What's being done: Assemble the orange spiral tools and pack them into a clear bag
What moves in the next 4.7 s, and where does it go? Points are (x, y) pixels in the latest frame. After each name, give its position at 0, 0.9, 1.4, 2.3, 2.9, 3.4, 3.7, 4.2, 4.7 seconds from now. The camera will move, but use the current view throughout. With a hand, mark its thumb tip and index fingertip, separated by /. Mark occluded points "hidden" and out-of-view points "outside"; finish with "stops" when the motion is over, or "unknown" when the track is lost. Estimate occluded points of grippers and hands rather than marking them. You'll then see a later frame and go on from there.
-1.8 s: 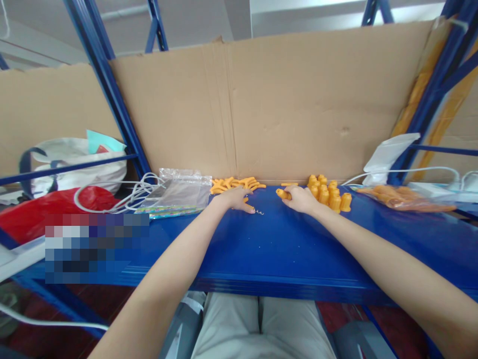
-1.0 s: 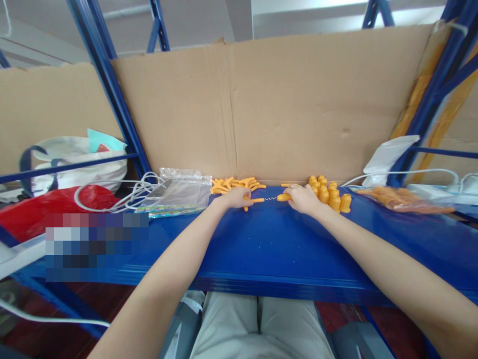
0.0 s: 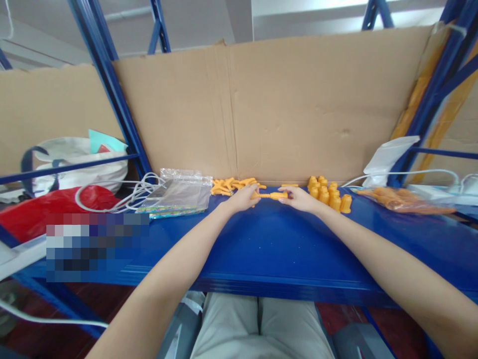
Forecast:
orange T-handle corkscrew: (259, 195) (258, 194) (258, 195) (261, 193) (261, 194) (260, 195) (260, 194) (281, 177) (291, 185)
orange plastic corkscrew sleeve: (279, 195) (276, 192) (275, 193) (280, 193) (279, 193) (277, 195) (278, 194) (298, 177) hidden
left hand: (258, 198)/(257, 196) (259, 198)/(257, 194) (260, 197)/(256, 195) (264, 195)/(260, 193) (266, 196)/(261, 194) (264, 196)/(259, 195) (263, 196)/(261, 193) (237, 194)/(242, 188) (236, 196)/(241, 196)
right hand: (277, 200)/(274, 191) (280, 194)/(282, 190) (279, 192)/(279, 190) (282, 181)/(285, 201) (280, 183)/(282, 200) (280, 192)/(279, 194) (281, 191)/(280, 194) (294, 179)/(296, 174) (289, 195)/(287, 190)

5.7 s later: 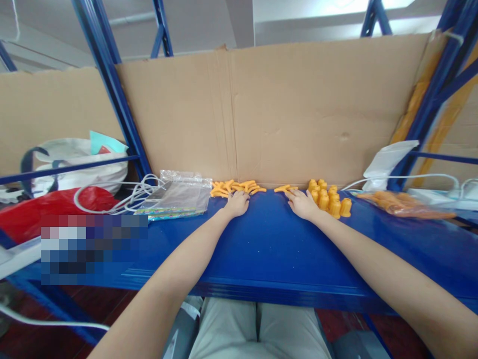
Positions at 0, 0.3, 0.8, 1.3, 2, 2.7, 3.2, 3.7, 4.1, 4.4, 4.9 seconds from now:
orange T-handle corkscrew: hidden hidden (235, 187) (252, 201) (251, 194) (249, 190) (259, 206) (257, 206) (255, 203) stops
orange plastic corkscrew sleeve: hidden hidden hidden hidden hidden hidden (311, 201) (301, 199) (288, 204) (282, 200) (287, 196)
left hand: (247, 200)/(250, 199) (240, 191)/(243, 191) (238, 179)/(240, 179) (258, 188)/(253, 194) (255, 200)/(250, 198) (253, 192)/(251, 194) (256, 207)/(254, 209) (252, 210)/(252, 207) (250, 210)/(253, 205) (252, 209)/(253, 207) (253, 206)/(254, 205)
right hand: (289, 201)/(284, 193) (289, 201)/(284, 193) (289, 201)/(283, 194) (289, 201)/(284, 194) (289, 200)/(284, 195) (298, 187)/(296, 182) (309, 194)/(312, 193) (300, 202)/(297, 199) (284, 207)/(283, 205) (276, 203)/(273, 201) (283, 198)/(279, 192)

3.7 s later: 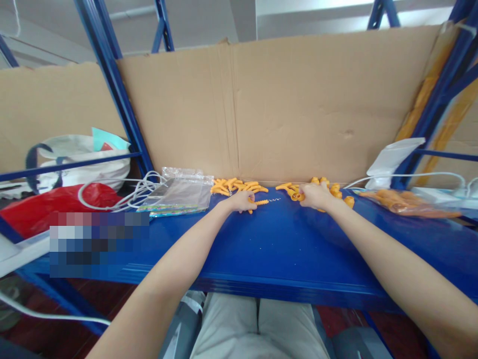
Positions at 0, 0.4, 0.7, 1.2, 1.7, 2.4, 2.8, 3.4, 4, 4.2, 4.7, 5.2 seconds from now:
orange T-handle corkscrew: (258, 203) (256, 201) (257, 201) (257, 199) (260, 196) stops
orange plastic corkscrew sleeve: (302, 196) (290, 202) (284, 198) (289, 193) (283, 196) (278, 193) stops
left hand: (254, 208)/(254, 205) (252, 207)/(255, 203) (254, 206)/(255, 204) (254, 204)/(255, 202) (257, 200)/(260, 197) (255, 197)/(256, 189) stops
right hand: (302, 200)/(299, 197) (286, 205)/(285, 203) (277, 201)/(275, 199) (284, 196)/(280, 190) (278, 199)/(272, 192) (281, 187)/(280, 192) (281, 190)/(280, 197) (281, 192)/(281, 197) (280, 191)/(281, 197) (280, 188)/(280, 198) (282, 185)/(284, 201) (281, 195)/(279, 190)

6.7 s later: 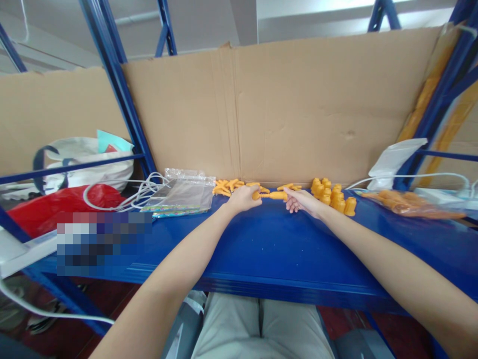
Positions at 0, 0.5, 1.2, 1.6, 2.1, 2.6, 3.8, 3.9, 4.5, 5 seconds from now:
orange T-handle corkscrew: (261, 195) (260, 194) (280, 181) (281, 184) (283, 184) (287, 186) (292, 186) stops
orange plastic corkscrew sleeve: (279, 195) (278, 194) (295, 184) hidden hidden hidden (299, 192) (299, 192) (297, 193) hidden
orange T-handle corkscrew: hidden hidden hidden hidden (261, 190) (272, 197) (277, 201) (275, 201) (274, 205) (273, 205)
left hand: (258, 199)/(258, 193) (258, 198)/(258, 191) (248, 200)/(250, 193) (252, 199)/(255, 195) (254, 200)/(255, 200) (265, 196)/(268, 197) (271, 206)/(275, 207) (271, 206)/(275, 206) (277, 212)/(275, 202) (268, 205)/(268, 199)
right hand: (281, 186)/(285, 201) (281, 191)/(281, 193) (287, 185)/(287, 179) (290, 193)/(286, 192) (291, 193)/(285, 192) (291, 194)/(292, 189) (299, 195)/(294, 191) (301, 192)/(295, 189) (297, 195)/(294, 191) (296, 195)/(292, 192)

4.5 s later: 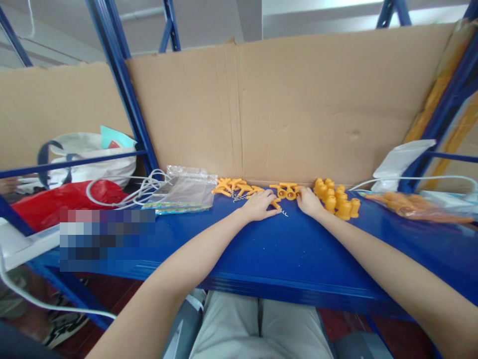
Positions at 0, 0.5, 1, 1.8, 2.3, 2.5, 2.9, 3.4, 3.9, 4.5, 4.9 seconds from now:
orange T-handle corkscrew: (276, 204) (275, 204) (277, 203) (277, 208) (277, 207) (275, 209) (269, 208) (269, 205) (269, 205) (269, 200) (265, 199)
orange plastic corkscrew sleeve: hidden hidden hidden (328, 208) (329, 207) (311, 205) (300, 202) (295, 201) (291, 202) (289, 200) (287, 202)
left hand: (279, 212)/(277, 202) (270, 205)/(270, 198) (264, 203)/(266, 194) (277, 211)/(276, 210) (277, 211)/(275, 210) (275, 210)/(270, 208) (267, 209)/(262, 207) (267, 207)/(262, 205) (268, 206)/(264, 204) (272, 203)/(268, 200) (267, 202)/(264, 197)
right hand: (299, 195)/(296, 190) (298, 195)/(294, 192) (298, 196)/(294, 192) (307, 187)/(307, 187) (324, 203)/(323, 200) (308, 205)/(307, 198) (294, 206)/(296, 204) (299, 203)/(293, 196) (297, 201)/(289, 188) (293, 202)/(283, 189) (289, 206)/(281, 188)

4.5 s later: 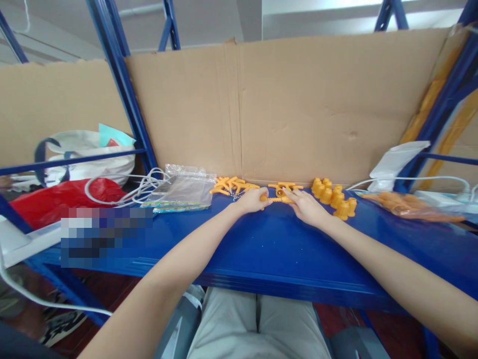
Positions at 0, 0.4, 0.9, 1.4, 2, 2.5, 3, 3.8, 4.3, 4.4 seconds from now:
orange T-handle corkscrew: (268, 199) (264, 198) (262, 196) (262, 196) (262, 196) (262, 195) (262, 194) (271, 181) (299, 183) (300, 184)
orange plastic corkscrew sleeve: (288, 199) (285, 201) (282, 199) (282, 198) (282, 196) (282, 196) (283, 195) (293, 181) (307, 187) (306, 188)
left hand: (271, 202)/(267, 199) (266, 201)/(263, 196) (262, 199)/(261, 196) (263, 199)/(262, 196) (264, 199)/(262, 196) (264, 199)/(262, 196) (266, 198)/(263, 195) (266, 195)/(264, 177) (264, 200)/(266, 192) (264, 200)/(266, 192)
right hand: (291, 201)/(282, 188) (288, 205)/(280, 187) (284, 195)/(284, 194) (287, 192)/(285, 202) (285, 198)/(283, 194) (284, 198)/(286, 199) (286, 191)/(286, 199) (294, 183)/(295, 178) (307, 187)/(300, 183) (306, 191)/(298, 187)

